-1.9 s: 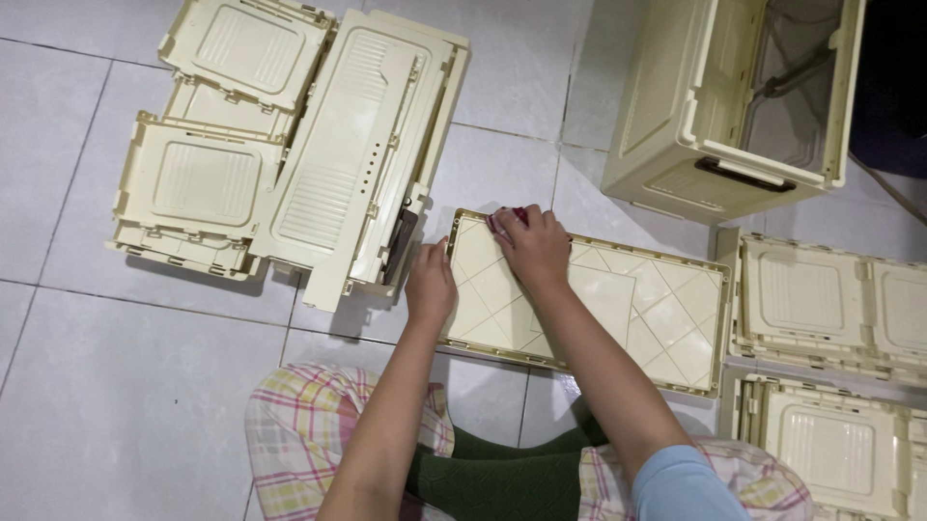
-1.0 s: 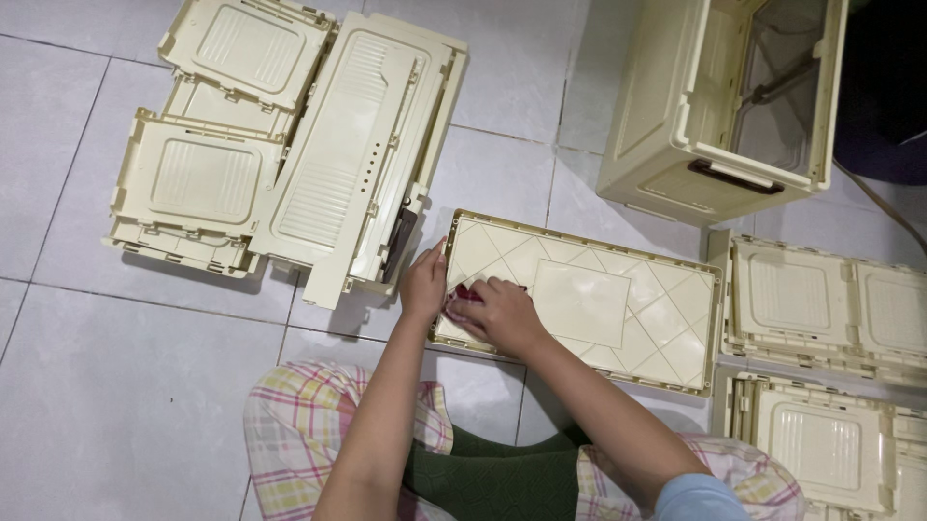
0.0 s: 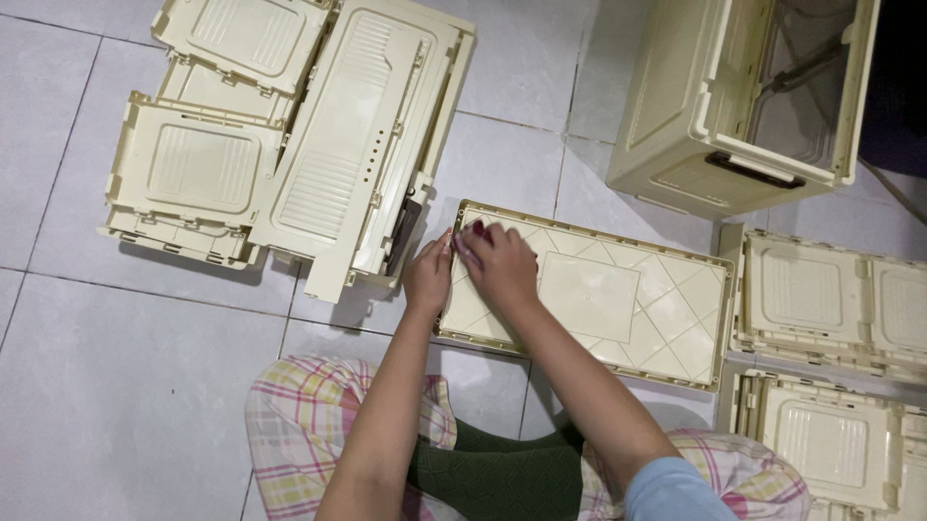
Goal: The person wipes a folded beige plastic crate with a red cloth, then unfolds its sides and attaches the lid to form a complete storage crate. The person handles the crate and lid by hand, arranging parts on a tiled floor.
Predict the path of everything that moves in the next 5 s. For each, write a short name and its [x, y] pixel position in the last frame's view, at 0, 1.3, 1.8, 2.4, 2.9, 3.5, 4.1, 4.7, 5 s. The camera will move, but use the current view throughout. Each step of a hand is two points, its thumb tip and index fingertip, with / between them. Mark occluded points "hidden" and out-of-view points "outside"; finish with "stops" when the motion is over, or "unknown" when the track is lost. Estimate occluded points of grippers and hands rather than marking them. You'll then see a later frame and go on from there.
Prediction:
red plaid cloth: [479, 234] [495, 231] [544, 243] [647, 269] [550, 248] [499, 261] [626, 298] [548, 274] [501, 273]
right hand: [461, 254]/[465, 238] [472, 234]/[478, 220] [536, 263]/[538, 232] [632, 277]/[652, 256] [522, 277]/[541, 239] [489, 293]/[489, 255] [613, 322]/[624, 288] [518, 311]/[542, 265] [479, 310]/[487, 267]

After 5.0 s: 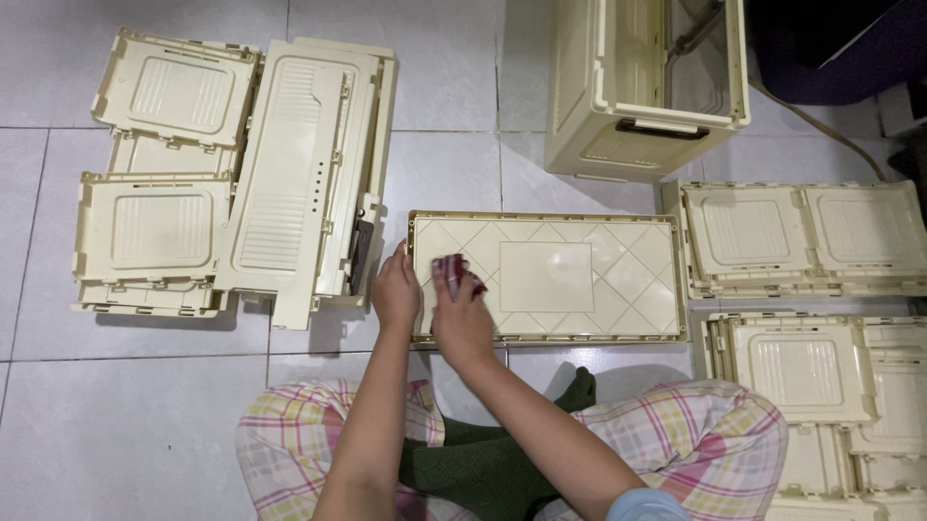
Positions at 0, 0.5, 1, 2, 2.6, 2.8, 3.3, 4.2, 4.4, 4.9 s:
red plaid cloth: [453, 275] [487, 285] [605, 291] [574, 275] [619, 255] [661, 249] [617, 224] [626, 254] [645, 265] [686, 350]
beige crate base tray with diamond pattern: [546, 276] [549, 281] [550, 286] [554, 293] [555, 291] [552, 289] [553, 288] [555, 293] [554, 294] [541, 292]
left hand: [406, 258]/[404, 241] [437, 271]/[414, 240] [430, 277]/[453, 251] [525, 306]/[519, 269] [521, 304]/[517, 267] [521, 303]/[517, 267] [519, 302]/[517, 267] [519, 308]/[516, 271] [519, 308]/[516, 271] [508, 309]/[505, 272]
right hand: [439, 314]/[440, 272] [485, 308]/[475, 277] [594, 312]/[592, 283] [553, 304]/[551, 274] [609, 270]/[616, 239] [651, 264]/[659, 239] [588, 241]/[600, 220] [604, 263]/[611, 242] [627, 276]/[630, 256] [678, 323]/[695, 310]

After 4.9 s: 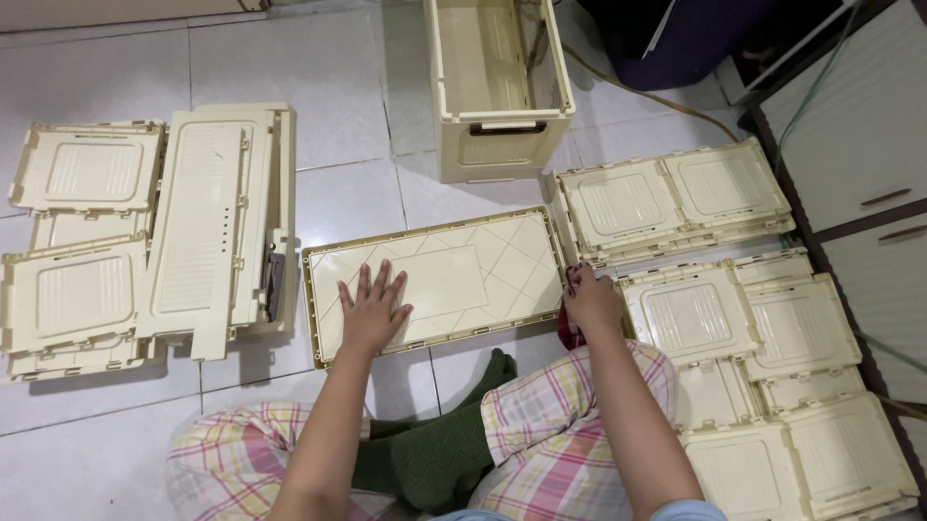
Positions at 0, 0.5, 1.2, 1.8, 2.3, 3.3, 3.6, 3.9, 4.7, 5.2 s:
red plaid cloth: [571, 311] [605, 303] [571, 307] [549, 320] [584, 302] stops
beige crate base tray with diamond pattern: [436, 285] [439, 285] [441, 258] [428, 265] [429, 275] [435, 267] stops
narrow beige strip with holes: [225, 229] [225, 229] [225, 229] [225, 229] [225, 229] [257, 241] [361, 230] [436, 274] [443, 304] [441, 302]
left hand: [409, 306]/[402, 273] [325, 304]/[295, 285] [268, 270]/[273, 272] [296, 323]/[295, 292] [306, 335]/[308, 308] [247, 346]/[205, 340] [288, 350]/[264, 328] [342, 332]/[338, 309] [359, 319]/[362, 298] [359, 323]/[361, 301]
right hand: [566, 290]/[579, 276] [562, 274]/[568, 249] [597, 233]/[591, 236] [557, 277]/[564, 265] [544, 287]/[565, 279] [405, 328]/[409, 330] [469, 307]/[454, 304] [525, 285]/[516, 281] [556, 258]/[542, 258] [536, 295]/[528, 272]

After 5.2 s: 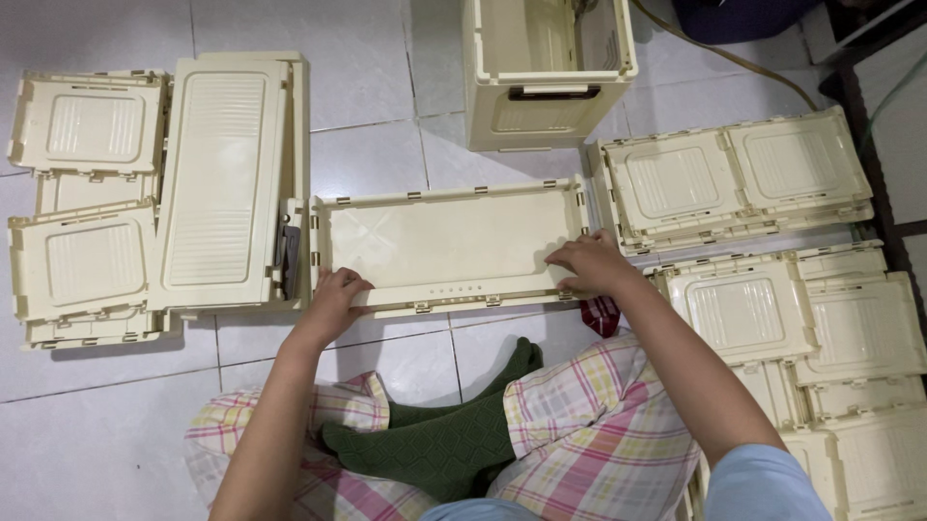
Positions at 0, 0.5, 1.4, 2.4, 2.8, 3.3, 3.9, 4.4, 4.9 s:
narrow beige strip with holes: [455, 291] [456, 294] [455, 291] [446, 295] [449, 297] [447, 301] [437, 314] [428, 322] [428, 322]
long beige ribbed crate panel: [219, 181] [219, 181] [219, 181] [219, 181] [219, 181] [219, 181] [219, 181] [234, 189] [221, 202]
left hand: [368, 312]/[370, 289] [374, 309]/[373, 289] [432, 302]/[423, 287] [484, 297]/[476, 284] [405, 307]/[405, 292] [401, 308]/[405, 292] [356, 322]/[363, 305] [252, 298]/[255, 302] [214, 311]/[215, 303]
right hand: [559, 290]/[551, 263] [565, 299]/[556, 273] [562, 296]/[550, 270] [556, 300]/[545, 273] [557, 303]/[544, 276] [557, 304]/[544, 278] [514, 299]/[515, 284] [426, 315]/[420, 326] [424, 317]/[408, 319]

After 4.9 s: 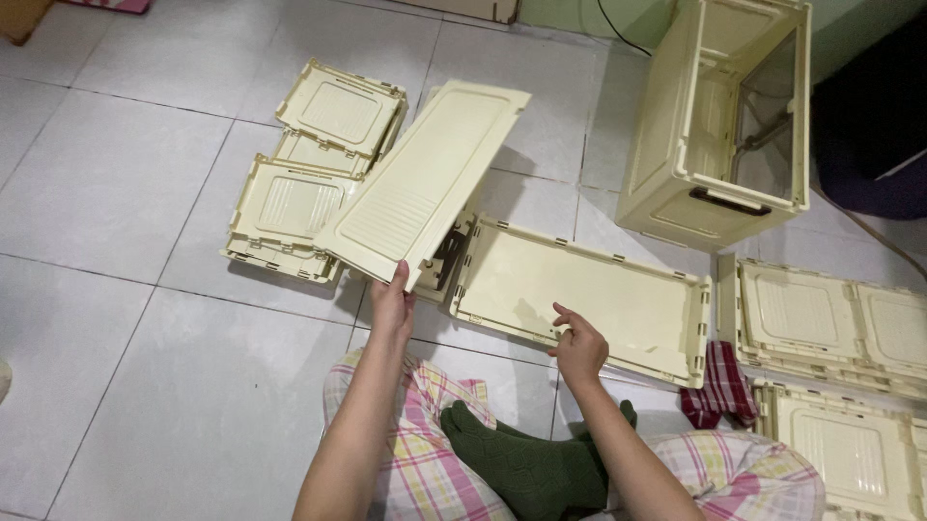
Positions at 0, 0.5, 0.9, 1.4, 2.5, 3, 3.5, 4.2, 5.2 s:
long beige ribbed crate panel: [426, 181] [513, 201] [523, 208] [530, 248] [566, 291] [566, 298] [566, 300] [555, 307] [553, 313]
left hand: [403, 263]/[399, 258] [441, 267]/[439, 258] [442, 283]/[442, 269] [439, 297]/[439, 282] [481, 285]/[462, 267] [476, 292]/[462, 283] [490, 284]/[482, 275] [609, 254]/[612, 249] [613, 255]/[613, 253]
right hand: [571, 331]/[556, 328] [654, 341]/[640, 331] [620, 339]/[612, 327] [594, 375]/[583, 352] [675, 318]/[699, 316] [672, 328]/[697, 312] [659, 323]/[692, 308] [677, 274]/[677, 264] [678, 275]/[683, 267]

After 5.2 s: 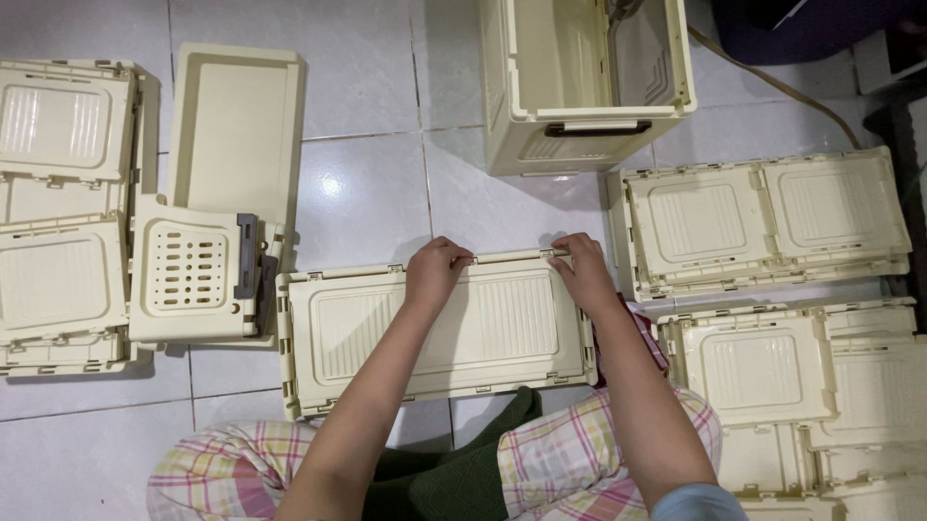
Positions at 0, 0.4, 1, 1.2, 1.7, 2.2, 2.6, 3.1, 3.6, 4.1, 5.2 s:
long beige ribbed crate panel: [436, 326] [435, 329] [433, 327] [433, 325] [434, 327] [434, 331] [427, 334] [428, 336] [425, 337] [425, 338] [425, 351]
left hand: [469, 261]/[468, 258] [472, 261]/[472, 259] [522, 273]/[509, 255] [469, 271]/[458, 261] [462, 270]/[449, 263] [388, 285]/[377, 274] [383, 289]/[375, 278] [382, 289]/[373, 280] [312, 301]/[320, 289] [306, 293]/[312, 287] [271, 322]/[271, 304]
right hand: [551, 260]/[555, 247] [547, 253]/[551, 247] [545, 253]/[550, 247] [544, 252]/[549, 249] [542, 252]/[547, 249] [539, 254]/[544, 252] [437, 283]/[446, 267] [388, 282]/[395, 280] [387, 283]/[393, 278] [390, 279]/[395, 279] [356, 354]/[367, 320]

